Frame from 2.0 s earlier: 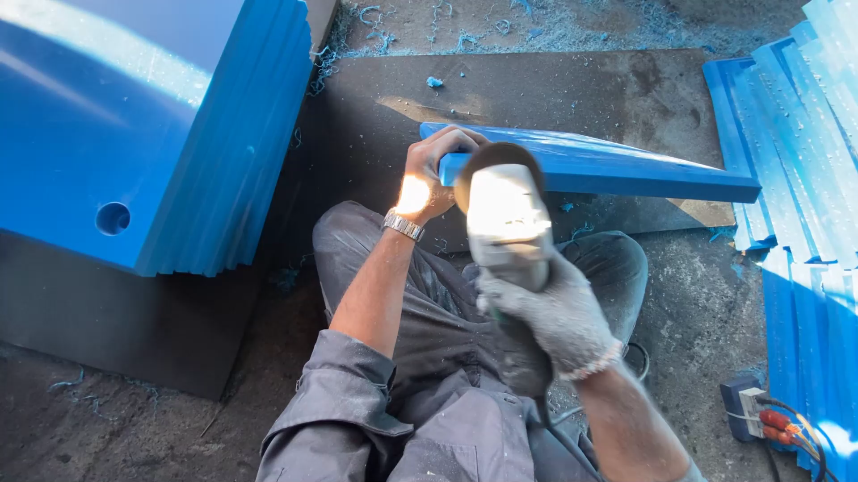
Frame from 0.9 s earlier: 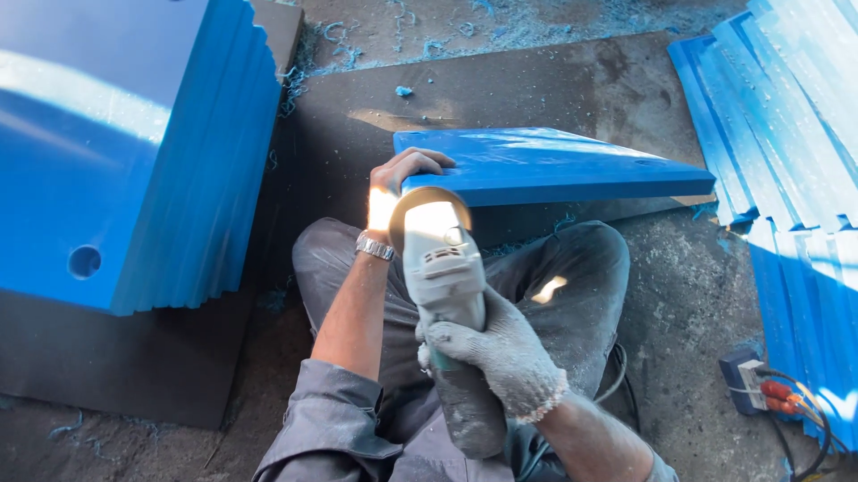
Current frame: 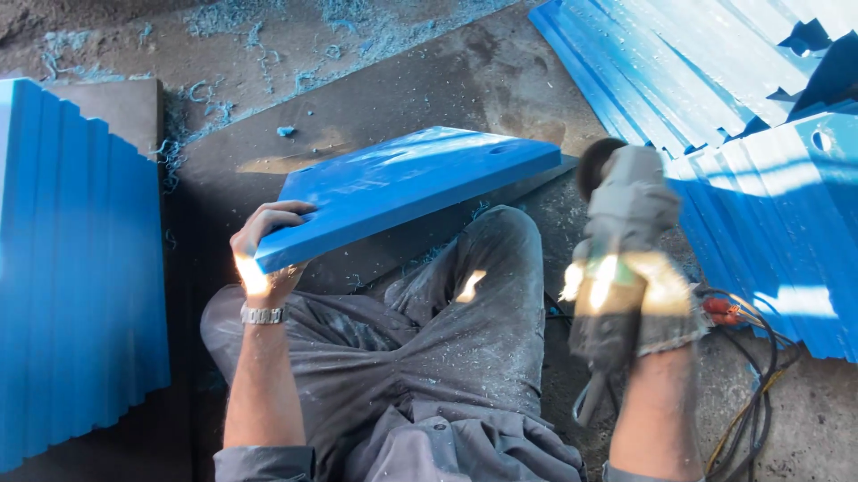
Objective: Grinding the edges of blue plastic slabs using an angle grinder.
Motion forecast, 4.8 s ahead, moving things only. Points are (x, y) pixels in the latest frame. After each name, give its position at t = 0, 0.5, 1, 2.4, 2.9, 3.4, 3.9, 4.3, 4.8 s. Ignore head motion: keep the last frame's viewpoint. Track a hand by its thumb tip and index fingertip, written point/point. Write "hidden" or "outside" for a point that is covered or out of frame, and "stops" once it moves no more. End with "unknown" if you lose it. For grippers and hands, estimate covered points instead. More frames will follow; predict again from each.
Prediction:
blue plastic slab with corner holes: (402, 185) (387, 189) (409, 109) (380, 147) (312, 213) (338, 225) (422, 178) (433, 164) (427, 143)
angle grinder: (619, 248) (649, 216) (668, 248) (627, 235) (618, 221) (618, 221) (618, 221) (610, 236) (605, 245)
left hand: (329, 237)/(302, 220) (324, 246)/(294, 229) (435, 101)/(412, 64) (484, 112)/(474, 75) (325, 251)/(324, 242) (301, 292)/(289, 272) (309, 230)/(299, 218) (341, 219)/(317, 197) (336, 168)/(275, 147)
right hand: (629, 250)/(591, 238) (595, 238)/(563, 236) (627, 268)/(621, 253) (589, 278)/(614, 259) (471, 169)/(457, 181) (477, 165)/(460, 168) (519, 135)/(516, 145) (534, 134)/(518, 144) (590, 285)/(630, 281)

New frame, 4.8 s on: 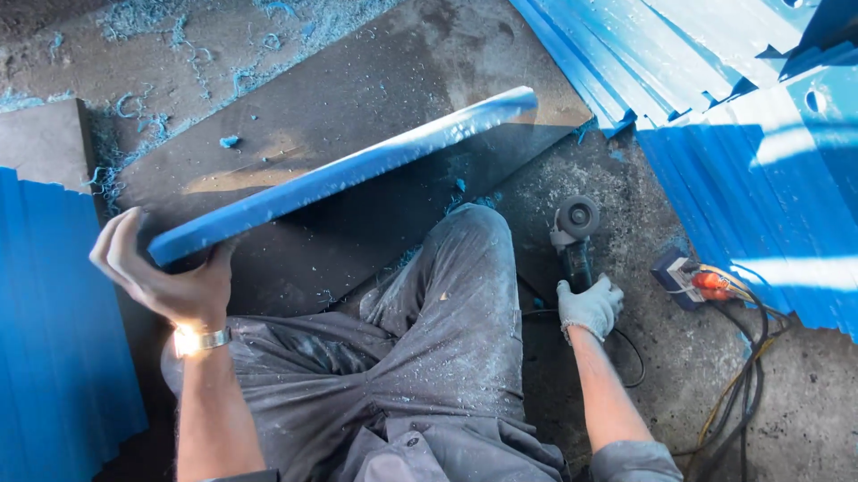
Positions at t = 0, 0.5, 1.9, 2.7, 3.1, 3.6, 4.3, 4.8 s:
blue plastic slab with corner holes: (346, 174) (363, 167) (381, 171) (367, 172) (371, 168) (359, 173) (358, 173) (349, 189)
angle grinder: (575, 244) (581, 236) (592, 183) (543, 204) (584, 190) (515, 213) (460, 230) (342, 296)
left hand: (234, 220)/(140, 215) (304, 205)/(268, 189) (293, 219)/(273, 198) (295, 219)/(273, 196) (291, 219)/(271, 194) (295, 221)/(269, 197) (277, 228)/(241, 209) (245, 249)/(174, 241)
right hand: (563, 284)/(604, 277) (561, 267)/(591, 263) (567, 207)/(575, 183) (523, 236)/(532, 206) (559, 209)/(567, 186) (494, 240)/(502, 212) (457, 251)/(468, 222) (372, 303)/(384, 265)

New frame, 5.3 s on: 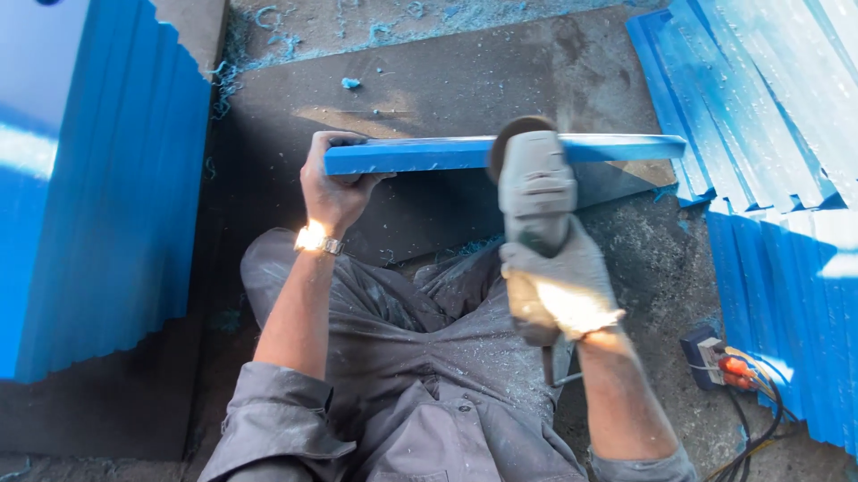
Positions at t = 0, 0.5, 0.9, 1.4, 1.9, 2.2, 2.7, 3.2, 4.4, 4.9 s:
blue plastic slab with corner holes: (489, 153) (500, 151) (506, 151) (501, 149) (496, 152) (493, 152) (488, 151) (495, 155) (504, 165) (502, 159)
angle grinder: (536, 225) (551, 229) (463, 222) (435, 222) (450, 227) (419, 231) (393, 228) (407, 266) (579, 260) (736, 278)
left hand: (393, 168)/(356, 140) (389, 170)/(352, 143) (388, 170)/(351, 142) (384, 168)/(351, 141) (386, 172)/(350, 143) (388, 171)/(350, 142) (385, 169)/(350, 143) (376, 177)/(357, 152) (382, 181)/(368, 157) (393, 165)/(362, 140)
right hand: (505, 253)/(523, 219) (518, 253)/(536, 232) (440, 261)/(467, 223) (411, 264)/(436, 219) (423, 263)/(445, 228) (400, 278)/(425, 231) (377, 277)/(406, 230) (395, 299)/(409, 265) (558, 283)/(562, 260) (734, 284)/(716, 264)

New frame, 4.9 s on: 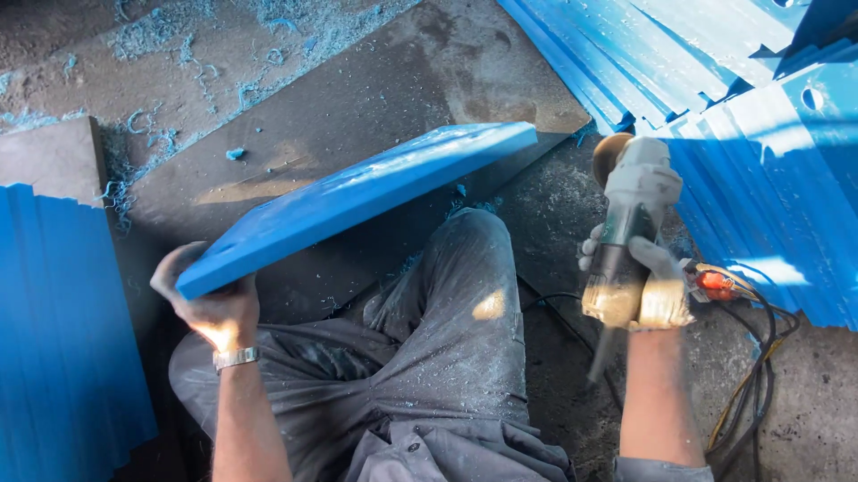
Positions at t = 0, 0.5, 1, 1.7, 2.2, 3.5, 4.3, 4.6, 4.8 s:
blue plastic slab with corner holes: (362, 194) (351, 164) (366, 179) (347, 196) (279, 256) (326, 218) stops
angle grinder: (627, 228) (595, 243) (599, 233) (591, 241) (591, 241) (591, 241) (586, 225) (579, 229) (594, 226)
left hand: (248, 252)/(197, 247) (394, 165)/(378, 127) (425, 177)/(404, 146) (406, 195)/(390, 173) (235, 278)/(225, 266) (246, 276)/(172, 263) (259, 282)/(181, 277) (256, 281)/(175, 274) (258, 281)/(172, 272)
right hand: (624, 236)/(610, 215) (569, 270)/(610, 238) (584, 274)/(611, 236) (550, 261)/(572, 240) (490, 155)/(472, 163) (527, 145)/(507, 131) (565, 251)/(596, 247) (560, 244)/(562, 240) (580, 245)/(566, 227)

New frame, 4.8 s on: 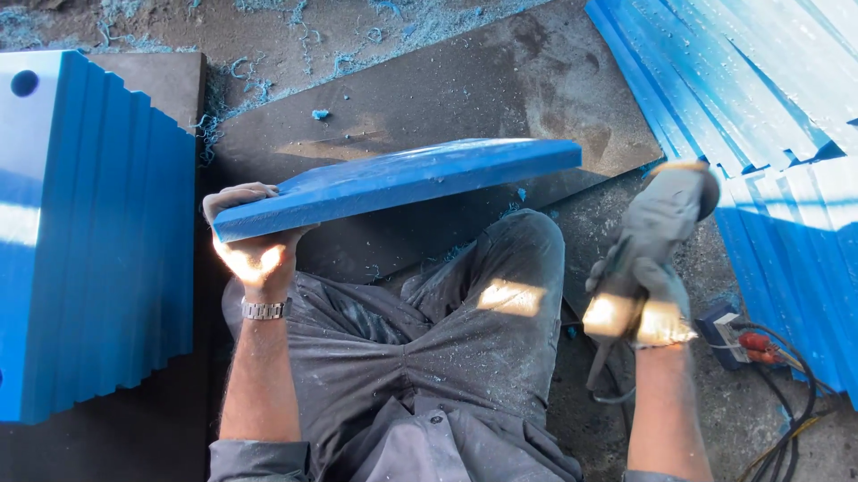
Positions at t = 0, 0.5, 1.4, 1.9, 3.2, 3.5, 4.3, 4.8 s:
blue plastic slab with corner holes: (399, 181) (408, 183) (400, 187) (402, 193) (373, 194) (373, 200) (390, 196) (418, 197)
angle grinder: (650, 248) (652, 267) (552, 260) (568, 266) (399, 306) (308, 329) (332, 375) (645, 289)
left hand: (326, 224)/(256, 196) (332, 229)/(269, 207) (329, 234)/(274, 219) (328, 237)/(272, 222) (316, 237)/(264, 216) (295, 241)/(266, 218) (314, 250)/(278, 224) (336, 239)/(298, 229)
right hand: (634, 263)/(620, 244) (674, 283)/(640, 249) (543, 294)/(526, 267) (516, 291)/(501, 264) (380, 345)/(381, 304) (302, 380)/(305, 340) (312, 394)/(321, 364) (623, 304)/(582, 269)

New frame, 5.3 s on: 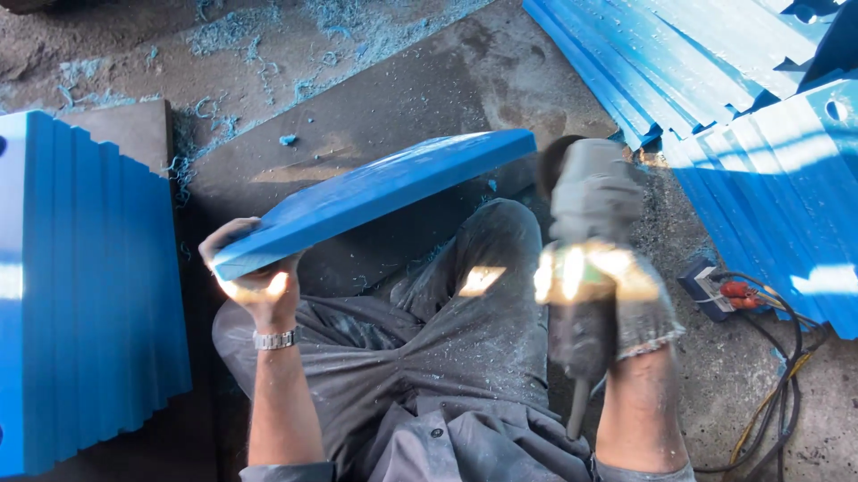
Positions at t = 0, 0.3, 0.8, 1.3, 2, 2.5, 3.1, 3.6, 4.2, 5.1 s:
blue plastic slab with corner holes: (378, 191) (360, 146) (342, 139) (416, 147) (331, 166) (249, 251) (230, 291) (59, 360) outside outside
angle grinder: (587, 254) (660, 246) (633, 265) (628, 262) (613, 254) (613, 254) hidden hidden hidden hidden
left hand: (313, 238)/(247, 228) (339, 163)/(339, 115) (472, 79)/(499, 54) (498, 92)/(508, 74) (500, 142)/(476, 109) (287, 289)/(280, 268) outside/(197, 466) outside outside outside
right hand: (607, 259)/(569, 279) (669, 246)/(643, 229) (615, 292)/(653, 267) (602, 296)/(639, 272) (564, 241)/(586, 226) (416, 195)/(416, 192) (382, 216)/(393, 233) (189, 136)/(243, 143) (21, 83)/(50, 94) (112, 225)/(91, 179)

